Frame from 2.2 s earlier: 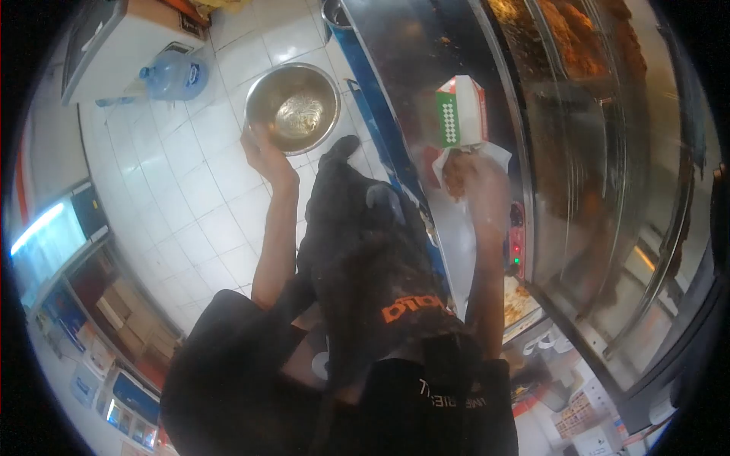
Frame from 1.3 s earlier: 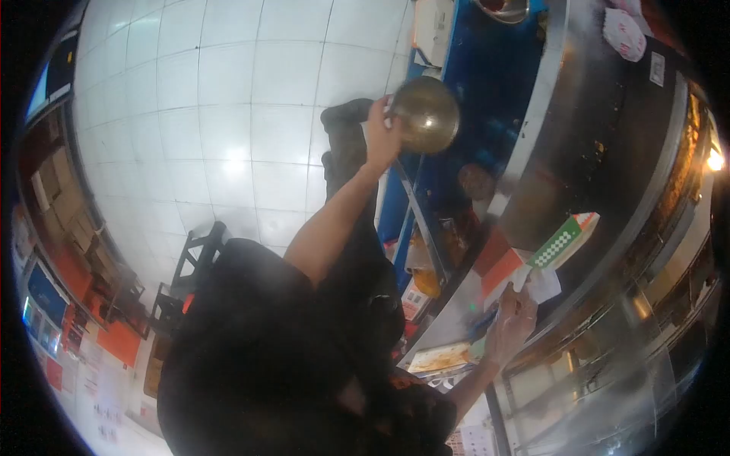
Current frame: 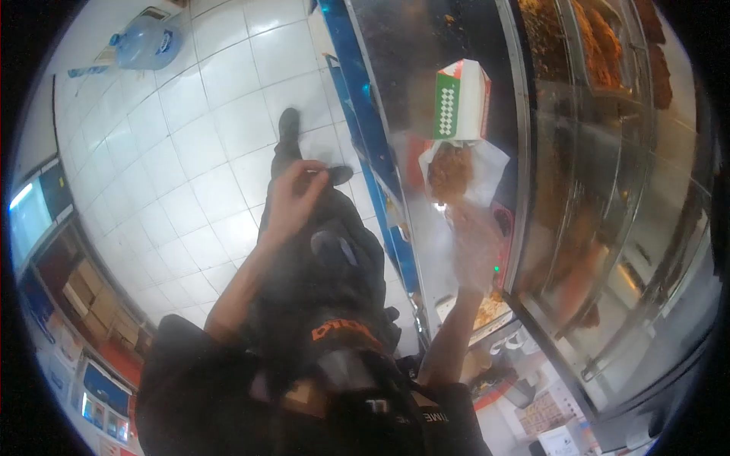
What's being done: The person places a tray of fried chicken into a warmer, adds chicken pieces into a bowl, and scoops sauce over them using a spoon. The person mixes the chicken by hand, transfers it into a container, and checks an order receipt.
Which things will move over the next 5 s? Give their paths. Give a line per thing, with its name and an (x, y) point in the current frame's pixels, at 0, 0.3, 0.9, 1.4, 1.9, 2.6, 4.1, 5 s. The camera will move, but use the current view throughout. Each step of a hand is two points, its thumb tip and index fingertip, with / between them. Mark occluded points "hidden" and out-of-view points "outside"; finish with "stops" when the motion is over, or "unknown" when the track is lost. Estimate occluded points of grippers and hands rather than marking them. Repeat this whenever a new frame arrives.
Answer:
left hand: (326, 177)/(325, 168) (411, 197)/(407, 184) (275, 172)/(272, 174) (336, 88)/(333, 88) (367, 88)/(364, 100) (369, 95)/(369, 104) (368, 95)/(367, 99) (429, 172)/(420, 161)
right hand: (457, 213)/(462, 199) (462, 200)/(459, 189) (314, 134)/(318, 120) (369, 80)/(387, 83) (378, 94)/(389, 94) (379, 100)/(385, 98) (345, 128)/(354, 114) (470, 205)/(467, 200)

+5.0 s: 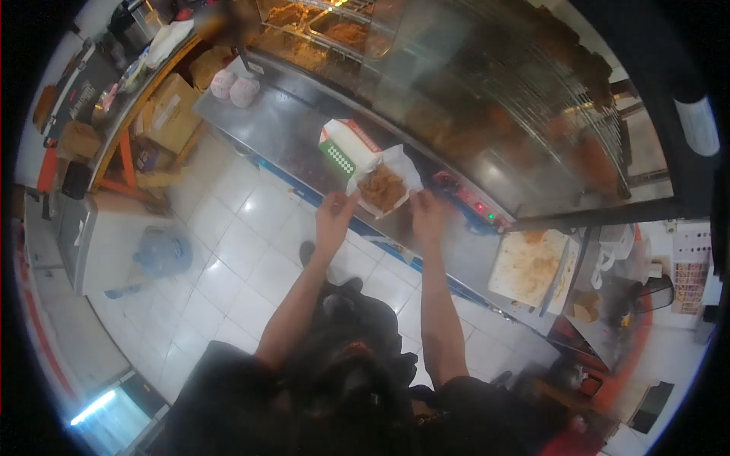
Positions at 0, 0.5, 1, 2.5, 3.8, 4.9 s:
white, green and red takeaway box of chicken: (368, 171) (364, 175) (392, 238) (502, 328) (550, 381) (603, 322)
white printed order receipt: hidden hidden (659, 107) (635, 86) (577, 233) (579, 280)
left hand: (354, 197)/(351, 197) (346, 178)/(347, 174) (376, 251)/(385, 238) unknown
right hand: (410, 193)/(413, 193) (396, 209)/(399, 204) (425, 277)/(418, 271) (479, 360)/(494, 357) (539, 407)/(541, 402) (596, 343)/(590, 341)

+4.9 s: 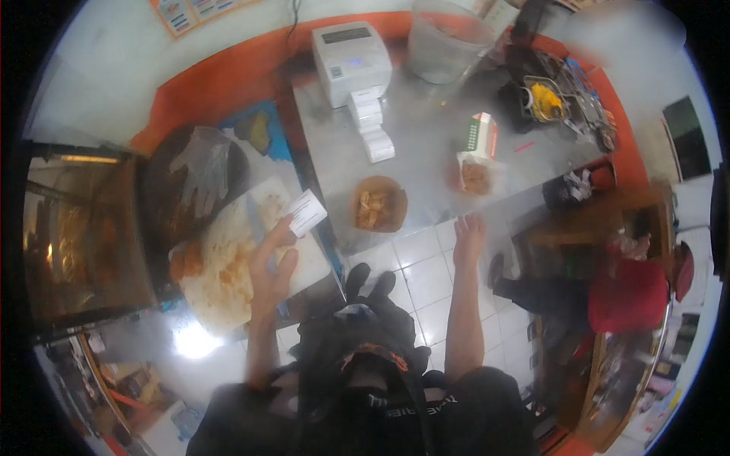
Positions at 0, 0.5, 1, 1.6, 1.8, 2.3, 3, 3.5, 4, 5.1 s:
white printed order receipt: (303, 213) (370, 222) (382, 222) (356, 223) (339, 222) (319, 231) (328, 219) (396, 205) (364, 201) (325, 216)
brown paper box of fried food: (379, 205) (379, 205) (379, 205) (379, 205) (379, 205) (379, 206) (532, 236) (553, 255) (555, 261) (549, 260)
left hand: (294, 254)/(289, 222) (316, 312)/(321, 240) (329, 316)/(339, 248) (323, 312)/(324, 250) (311, 309)/(314, 248) (305, 308)/(299, 249) (324, 276)/(328, 227) (388, 281)/(397, 223) (366, 261)/(376, 220) (316, 258)/(325, 228)
right hand: (479, 215)/(477, 211) (408, 234)/(397, 223) (413, 260)/(401, 250) (391, 259)/(417, 227) (387, 245)/(418, 198) (379, 236)/(386, 188) (517, 239)/(534, 235) (532, 258)/(552, 256) (539, 264)/(557, 268) (539, 262)/(557, 262)

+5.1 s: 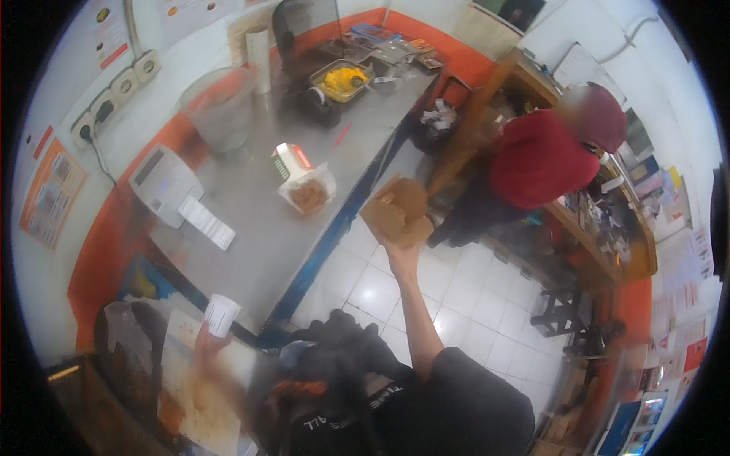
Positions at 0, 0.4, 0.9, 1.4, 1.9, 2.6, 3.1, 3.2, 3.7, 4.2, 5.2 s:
white printed order receipt: (220, 315) (217, 319) (210, 327) (219, 317) (224, 306) (207, 301) (217, 289) (228, 281) (266, 203) (278, 220) (278, 220)
brown paper box of fried food: (398, 213) (334, 228) (289, 245) (288, 250) (301, 248) (256, 265) (287, 255) (291, 253) (336, 268) (348, 264) outside
left hand: (208, 352)/(203, 327) (207, 358)/(203, 331) (206, 366)/(199, 339) (217, 352)/(217, 333) (220, 339)/(219, 320) (196, 352)/(194, 312) (206, 327)/(205, 296) (216, 305)/(215, 284) (269, 224)/(256, 212) (273, 238)/(250, 234) outside/(300, 450)
right hand: (377, 227)/(402, 210) (331, 247)/(352, 219) (305, 262)/(333, 219) (311, 264)/(342, 222) (321, 262)/(348, 220) (301, 263)/(310, 217) (320, 262)/(343, 222) (323, 264)/(350, 224) (349, 282)/(380, 242) (360, 275)/(373, 244) outside

